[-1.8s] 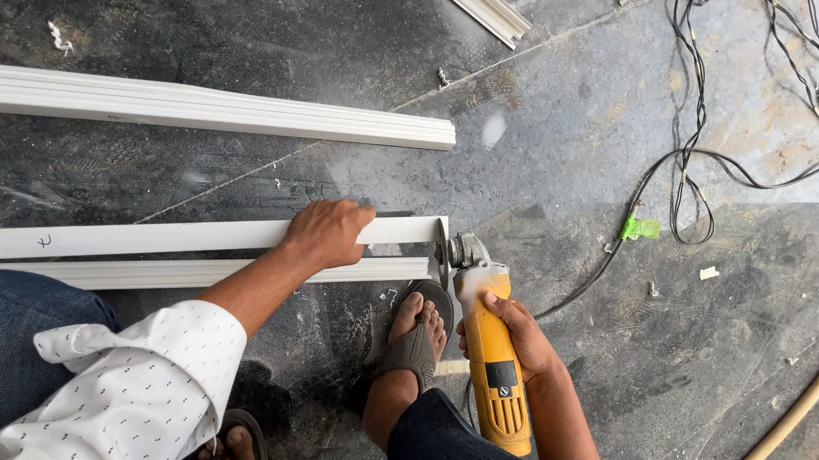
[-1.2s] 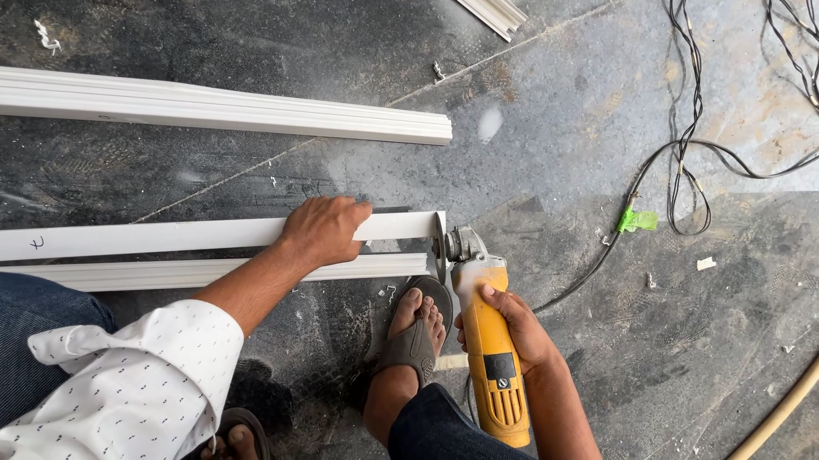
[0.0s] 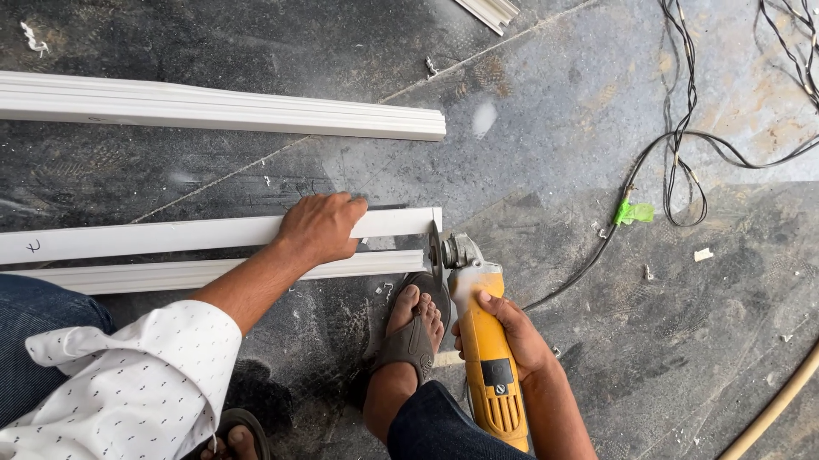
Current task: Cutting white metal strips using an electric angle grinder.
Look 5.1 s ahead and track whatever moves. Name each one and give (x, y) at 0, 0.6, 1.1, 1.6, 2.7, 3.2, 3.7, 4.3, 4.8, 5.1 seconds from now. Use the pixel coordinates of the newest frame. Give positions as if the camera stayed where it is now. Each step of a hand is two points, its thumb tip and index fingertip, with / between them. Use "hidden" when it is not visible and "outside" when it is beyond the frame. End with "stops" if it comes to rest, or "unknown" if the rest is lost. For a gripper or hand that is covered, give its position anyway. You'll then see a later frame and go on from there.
left hand: (346, 231)/(348, 218) (370, 241)/(356, 217) (371, 240)/(360, 213) (370, 237)/(359, 215) (371, 236)/(357, 215) (373, 228)/(353, 209) (376, 238)/(357, 211) (363, 236)/(361, 216) stops

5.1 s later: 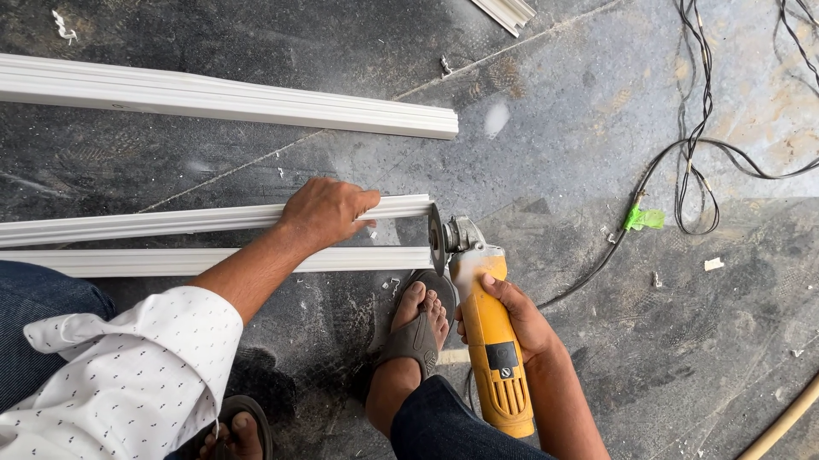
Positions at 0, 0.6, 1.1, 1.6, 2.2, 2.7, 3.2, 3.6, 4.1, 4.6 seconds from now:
yellow angle grinder: (489, 325) (486, 319) (485, 321) (487, 318) (483, 314) (481, 313) (484, 312) (481, 309) (479, 315) (475, 308)
white metal strip: (220, 220) (219, 214) (215, 212) (210, 207) (212, 204) (210, 197) (209, 200) (208, 201) (191, 200) (188, 196)
left hand: (372, 225)/(363, 213) (367, 219)/(363, 207) (360, 202)/(356, 209) (365, 201)/(356, 212) (360, 198)/(353, 208) (366, 209)/(357, 174) (386, 206)/(354, 194) (384, 202)/(354, 199) (384, 179)/(350, 198) (389, 185)/(357, 195)
right hand: (490, 276)/(464, 292) (483, 270)/(462, 287) (484, 274)/(464, 287) (487, 272)/(467, 282) (484, 267)/(460, 277) (483, 267)/(460, 275) (484, 266)/(461, 275) (480, 265)/(458, 275) stops

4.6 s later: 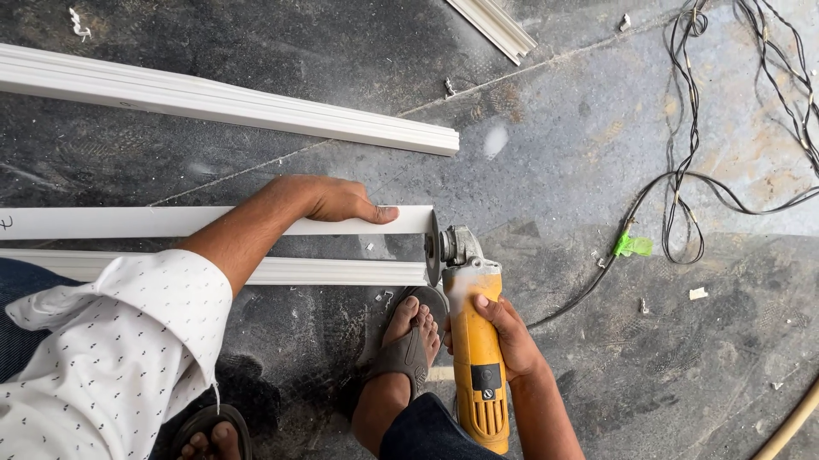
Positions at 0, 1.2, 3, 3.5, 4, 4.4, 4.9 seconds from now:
yellow angle grinder: (477, 339) (477, 346) (480, 310) (468, 290) (457, 270) (446, 301) (438, 291)
white metal strip: (198, 221) (201, 207) (239, 89) outside (154, 63) (206, 120) (212, 126)
left hand: (394, 215)/(362, 222) (391, 204)/(358, 211) (264, 165)/(260, 129) (296, 167)/(294, 158) (275, 159)/(295, 174) (263, 151)/(270, 145) (268, 158)/(256, 137)
right hand: (481, 297)/(455, 303) (479, 307)/(457, 308) (486, 286)/(457, 286) unknown

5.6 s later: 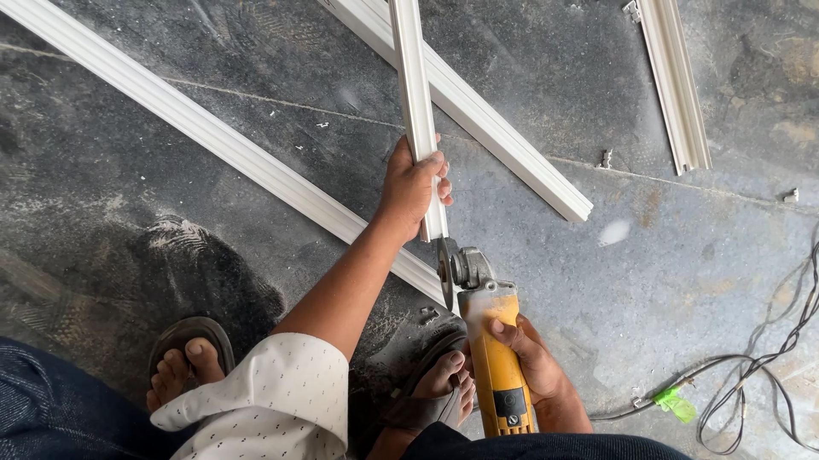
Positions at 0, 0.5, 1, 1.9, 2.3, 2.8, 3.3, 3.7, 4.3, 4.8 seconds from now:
right hand: (495, 322)/(474, 320) (494, 319)/(474, 316) (490, 316)/(469, 313) stops

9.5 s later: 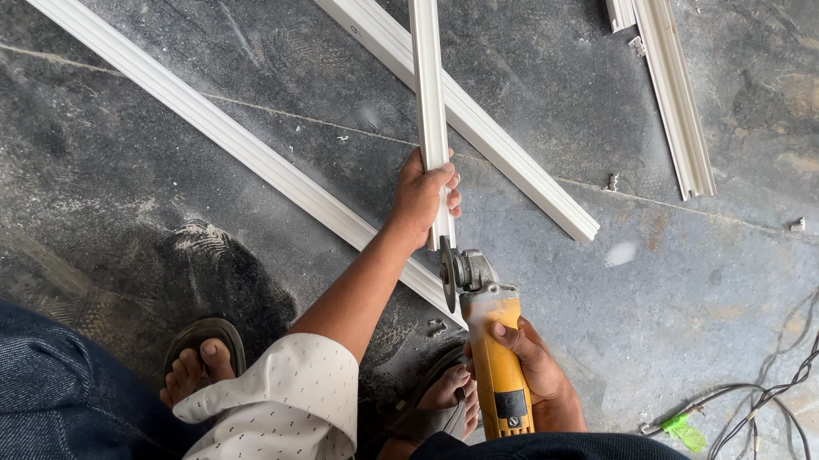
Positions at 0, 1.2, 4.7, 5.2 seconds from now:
white metal strip: (431, 112) (431, 113) (480, 58) (487, 48)
left hand: (453, 170)/(452, 154) (451, 168)/(451, 151) (444, 80)/(481, 28) (467, 29)/(478, 12)

